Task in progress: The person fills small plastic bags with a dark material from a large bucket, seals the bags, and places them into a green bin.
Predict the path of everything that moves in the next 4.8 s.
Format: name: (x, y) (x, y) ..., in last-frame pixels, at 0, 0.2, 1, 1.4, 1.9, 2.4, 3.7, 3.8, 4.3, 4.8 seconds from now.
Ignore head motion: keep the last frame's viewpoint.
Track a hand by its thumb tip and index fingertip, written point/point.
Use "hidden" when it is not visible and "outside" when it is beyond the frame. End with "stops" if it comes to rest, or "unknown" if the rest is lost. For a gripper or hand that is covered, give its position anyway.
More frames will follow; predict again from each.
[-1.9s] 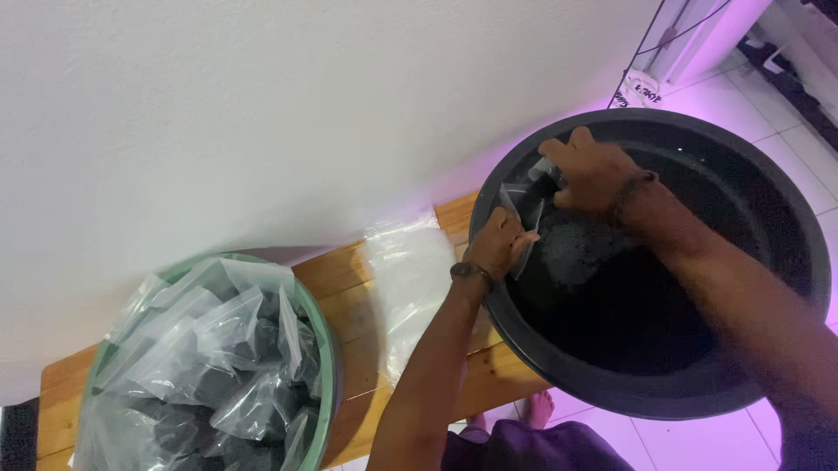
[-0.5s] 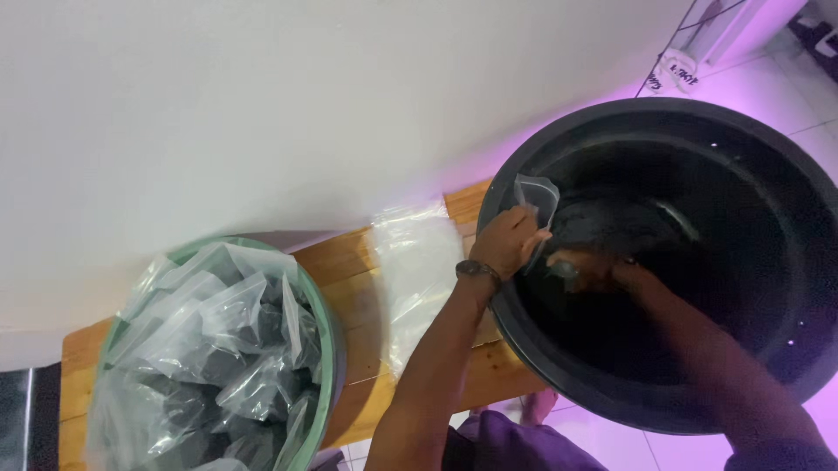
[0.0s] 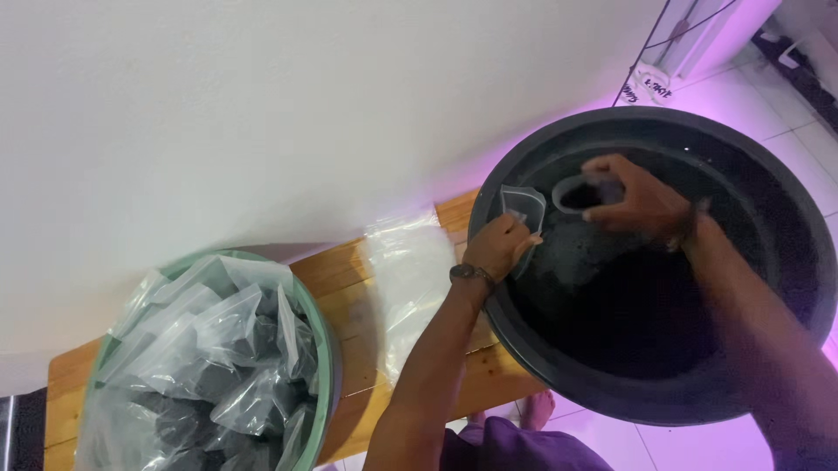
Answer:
translucent plastic scoop cup: (584, 195) (568, 180) (575, 185) (565, 268) (571, 246) (563, 182) (547, 261) (539, 280) (583, 221) (551, 187)
right hand: (582, 214)/(586, 162) (562, 202)/(556, 149) (583, 202)/(588, 170) (556, 290)/(549, 256) (576, 270)/(568, 228) (560, 199)/(552, 153) (537, 275)/(531, 253) (532, 292)/(524, 272) (585, 248)/(578, 199) (561, 204)/(541, 163)

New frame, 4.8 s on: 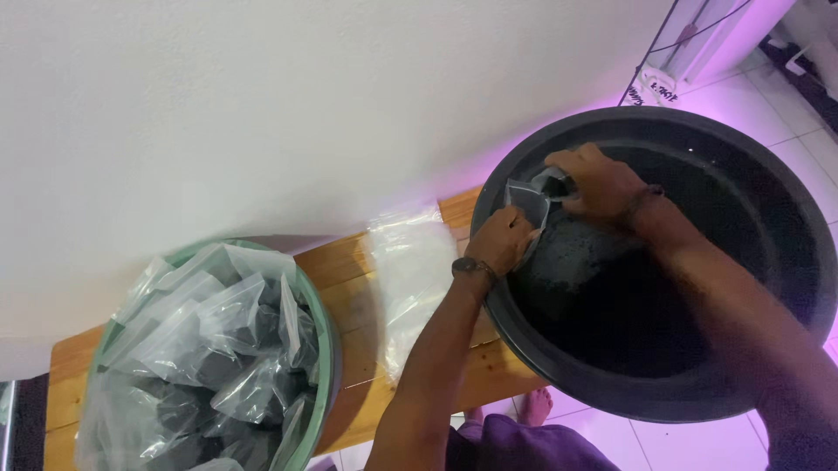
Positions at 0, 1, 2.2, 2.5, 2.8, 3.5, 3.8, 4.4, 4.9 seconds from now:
small clear plastic bag: (529, 209) (527, 205) (529, 209) (528, 211) (526, 212) (527, 211) (538, 225) (529, 212) (533, 220)
translucent plastic scoop cup: (555, 183) (575, 260) (555, 182) (546, 182) (553, 162) (546, 254) (546, 290) (574, 256) (574, 192)
left hand: (542, 233)/(525, 227) (535, 224)/(521, 229) (547, 229)/(525, 225) (540, 235)/(523, 236) (537, 236)/(523, 238) (536, 234)/(518, 237) (538, 230)/(524, 228) (536, 225)/(521, 239) (547, 252)/(530, 232)
right hand: (564, 200)/(546, 159) (568, 272)/(568, 234) (554, 200)/(545, 157) (570, 191)/(540, 160) (570, 178)/(547, 152) (534, 254)/(540, 244) (540, 297)/(539, 277) (574, 285)/(566, 238) (572, 214)/(571, 165)

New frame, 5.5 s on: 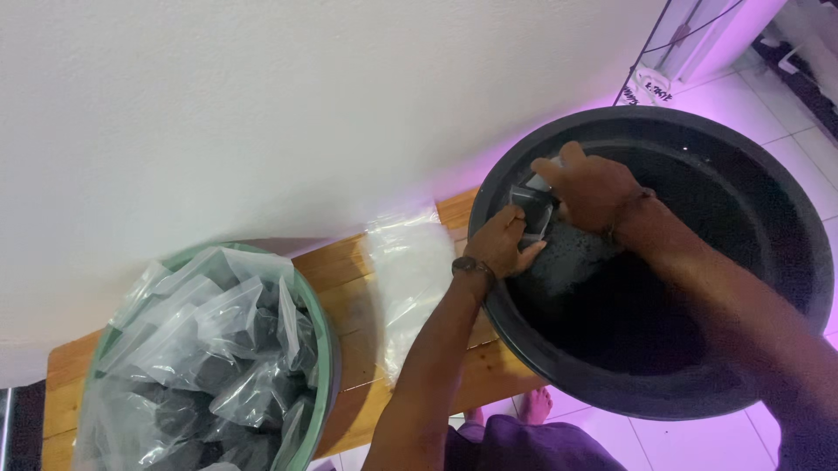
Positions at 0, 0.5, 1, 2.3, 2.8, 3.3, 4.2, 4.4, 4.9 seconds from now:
translucent plastic scoop cup: (547, 177) (574, 240) (544, 302) (561, 183) (604, 274) (596, 286) (556, 197) (562, 178) (594, 252)
left hand: (543, 241)/(524, 226) (522, 217)/(515, 220) (513, 216)/(512, 213) (513, 211)/(507, 219) stops
right hand: (563, 200)/(536, 163) (583, 230)/(584, 218) (534, 310)/(532, 297) (583, 202)/(545, 162) (588, 274)/(582, 248) (588, 306)/(573, 268) (584, 208)/(557, 168) (590, 193)/(556, 158) (597, 257)/(593, 229)

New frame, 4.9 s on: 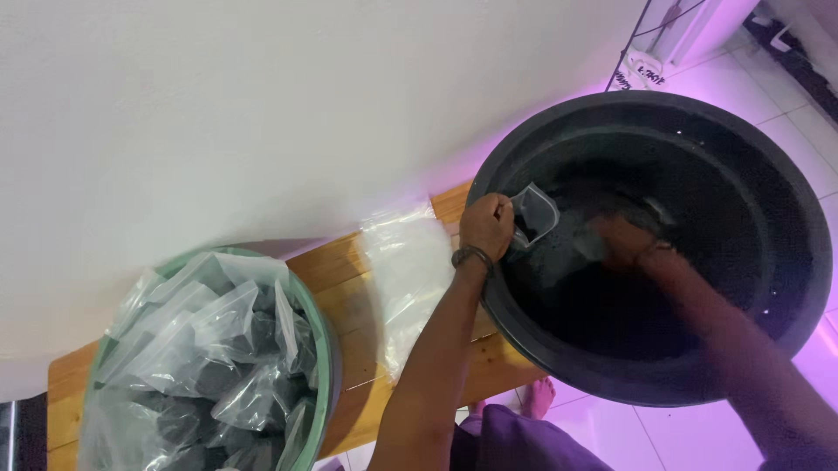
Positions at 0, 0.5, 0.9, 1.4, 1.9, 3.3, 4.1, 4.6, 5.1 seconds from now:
translucent plastic scoop cup: (593, 241) (550, 287) (595, 198) (551, 185) (584, 207) (562, 190) (580, 165) (554, 280) (597, 212)
right hand: (596, 246)/(591, 218) (550, 281)/(542, 267) (596, 224)/(597, 181) (575, 183)/(552, 164) (602, 231)/(596, 197) (572, 213)/(558, 161) (586, 182)/(585, 149) (551, 280)/(546, 252) (594, 244)/(590, 193)

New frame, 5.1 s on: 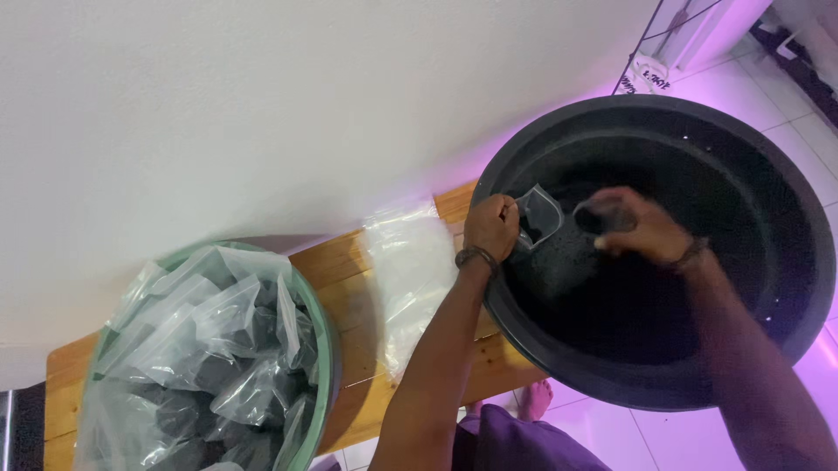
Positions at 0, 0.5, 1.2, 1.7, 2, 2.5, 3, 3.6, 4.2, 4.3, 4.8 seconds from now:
translucent plastic scoop cup: (601, 216) (566, 190) (591, 200) (546, 293) (559, 266) (585, 191) (556, 183) (583, 249) (544, 295) (548, 293) (584, 198)
right hand: (597, 247)/(595, 196) (578, 208)/(566, 160) (607, 207)/(594, 174) (563, 285)/(561, 274) (560, 272)/(550, 244) (588, 214)/(587, 167) (577, 196)/(553, 160) (606, 253)/(596, 230) (555, 298)/(540, 274) (555, 304)/(535, 280) (580, 220)/(585, 172)

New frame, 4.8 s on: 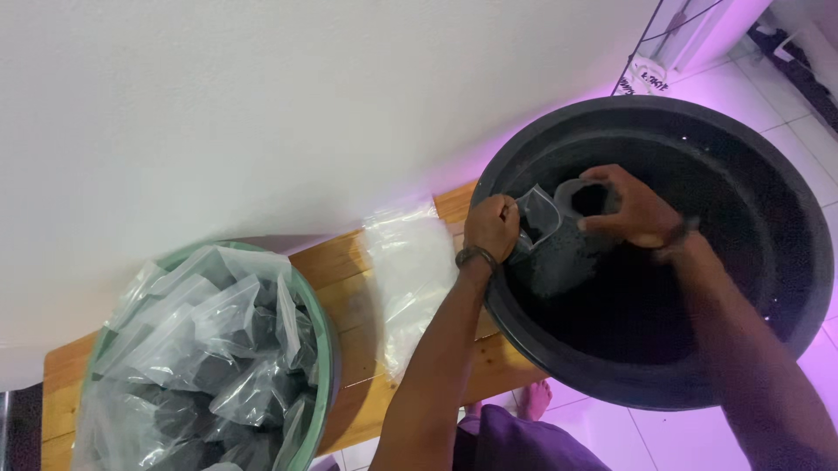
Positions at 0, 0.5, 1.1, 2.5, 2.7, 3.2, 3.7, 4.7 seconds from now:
translucent plastic scoop cup: (584, 198) (557, 184) (592, 242) (563, 192) (559, 185) (586, 176) (545, 265) (575, 199)
right hand: (580, 220)/(585, 172) (577, 200)/(551, 168) (612, 251)/(598, 227) (580, 209)/(563, 167) (583, 199)/(561, 160) (599, 199)/(590, 161) (541, 239)/(544, 256) (575, 218)/(570, 169)

